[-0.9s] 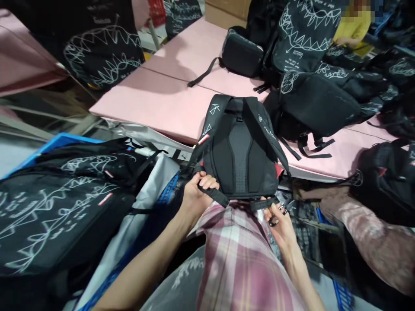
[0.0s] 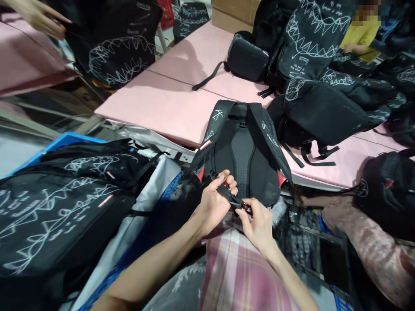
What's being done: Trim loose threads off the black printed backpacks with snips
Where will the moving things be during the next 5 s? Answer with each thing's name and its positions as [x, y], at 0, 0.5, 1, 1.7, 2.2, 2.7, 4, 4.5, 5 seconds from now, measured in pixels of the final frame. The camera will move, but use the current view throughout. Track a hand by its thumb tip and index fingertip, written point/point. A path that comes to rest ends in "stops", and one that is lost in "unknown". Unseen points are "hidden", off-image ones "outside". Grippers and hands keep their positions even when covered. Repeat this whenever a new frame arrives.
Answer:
small thread snips: [246, 207] [247, 209] [254, 201] [252, 206] [252, 199] [252, 198] [250, 201] [247, 203] [254, 197]
left hand: [227, 175]/[227, 174] [228, 176]/[228, 174] [230, 174]/[237, 176] [237, 186]/[235, 195] [243, 189]/[232, 200] [245, 189]/[232, 199] [245, 194]/[235, 204] [246, 196]/[237, 206] [147, 190]/[149, 189]
right hand: [239, 210]/[239, 205] [243, 208]/[242, 209] [243, 200]/[244, 207] [242, 207]/[242, 205] [254, 201]/[251, 196] [255, 201]/[252, 194] [250, 205]/[246, 198] [249, 207]/[247, 201] [247, 202]/[248, 190]

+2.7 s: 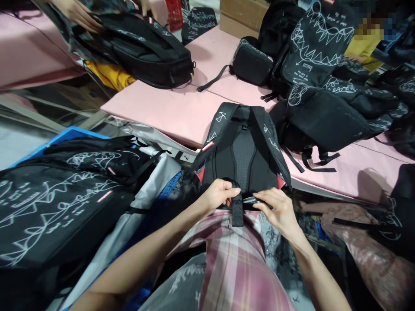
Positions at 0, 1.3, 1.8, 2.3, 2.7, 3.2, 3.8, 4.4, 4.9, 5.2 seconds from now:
black printed backpack: [243, 155] [242, 157] [242, 156] [241, 158] [241, 157] [240, 157] [251, 162] [258, 165] [259, 168] [252, 164]
small thread snips: [251, 200] [249, 203] [246, 205] [253, 200] [248, 201] [252, 216] [236, 218] [300, 208] [293, 206] [289, 205]
left hand: [244, 191]/[231, 201] [244, 196]/[234, 206] [245, 198]/[236, 208] [147, 187]/[149, 187] [198, 186]/[197, 188] [208, 177]/[200, 183] [221, 174]/[213, 192] [226, 177]/[220, 197] [223, 179]/[214, 198] [220, 180]/[219, 179]
right hand: [254, 203]/[251, 196] [248, 207]/[245, 201] [248, 209]/[246, 203] [246, 205]/[247, 192] [248, 201]/[243, 196] [252, 212]/[251, 210] [232, 207]/[227, 205] [301, 206]/[298, 204] [267, 218]/[261, 213] [286, 202]/[289, 199]

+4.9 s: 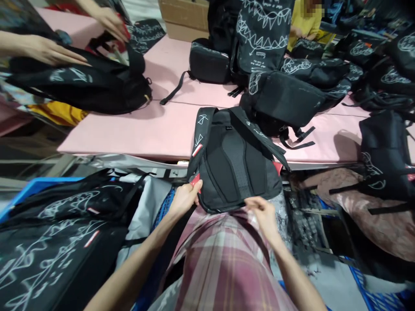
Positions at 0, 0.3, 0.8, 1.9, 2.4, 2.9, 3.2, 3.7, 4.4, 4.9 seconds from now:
black printed backpack: [235, 161] [229, 159] [225, 162] [222, 154] [220, 155] [216, 155] stops
small thread snips: [278, 186] [275, 186] [277, 185] [230, 178] [204, 150] [203, 151] [201, 150] [204, 153] [209, 147] [213, 143]
left hand: [202, 181]/[198, 202] [200, 183]/[201, 183] [216, 200]/[212, 198] [187, 155]/[189, 149] [187, 154]/[196, 151] [193, 151]/[191, 155] [185, 148]/[190, 150] [189, 153]/[194, 147] [189, 152]/[190, 156] [184, 141]/[183, 149]
right hand: [253, 204]/[246, 202] [271, 184]/[274, 181] [269, 182]/[272, 181] [223, 178]/[221, 180] [209, 150]/[208, 148] [207, 150]/[206, 150] [203, 151]/[203, 152] [207, 151]/[206, 151] [203, 153]/[202, 156] [210, 146]/[211, 141]

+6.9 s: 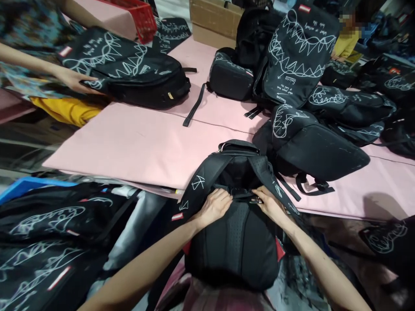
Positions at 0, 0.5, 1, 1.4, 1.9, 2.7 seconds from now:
left hand: [230, 201]/[232, 202] [228, 198]/[230, 201] [228, 197]/[229, 200] [230, 185]/[232, 185] [235, 182]/[233, 183] [235, 179]/[232, 181]
right hand: [257, 200]/[249, 192] [243, 186]/[243, 191] [241, 186]/[240, 188] [244, 180]/[242, 178] [247, 182]/[245, 179] [243, 184]/[242, 184]

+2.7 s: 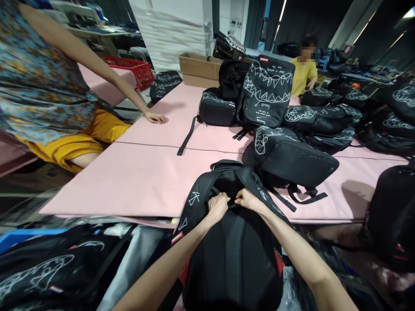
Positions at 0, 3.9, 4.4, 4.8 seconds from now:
black printed backpack: [232, 240] [287, 165] [295, 170] [302, 177]
black printed backpack: hidden hidden [271, 209] outside
right hand: [237, 202]/[236, 202] [301, 154]/[305, 146] [271, 245]/[272, 231] outside

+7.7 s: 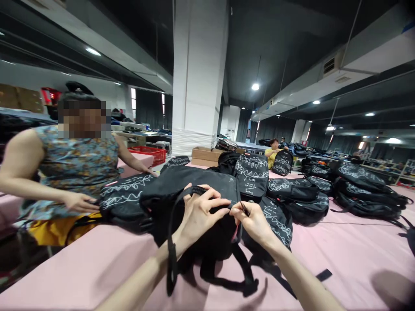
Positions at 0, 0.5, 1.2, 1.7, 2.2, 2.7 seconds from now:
black printed backpack: [195, 207] [194, 207] [194, 212] [191, 216] [186, 251] [194, 266]
small thread snips: [244, 209] [246, 203] [226, 212] [225, 215] [232, 221] [239, 279]
left hand: [227, 207]/[229, 204] [214, 204]/[214, 213] [216, 209]/[216, 218] [212, 213]/[210, 228] outside/[188, 310] unknown
right hand: [232, 209]/[233, 221] [241, 208]/[242, 196] [231, 208]/[226, 208] [234, 211]/[233, 212] [223, 226]/[227, 216] [230, 283]/[231, 269]

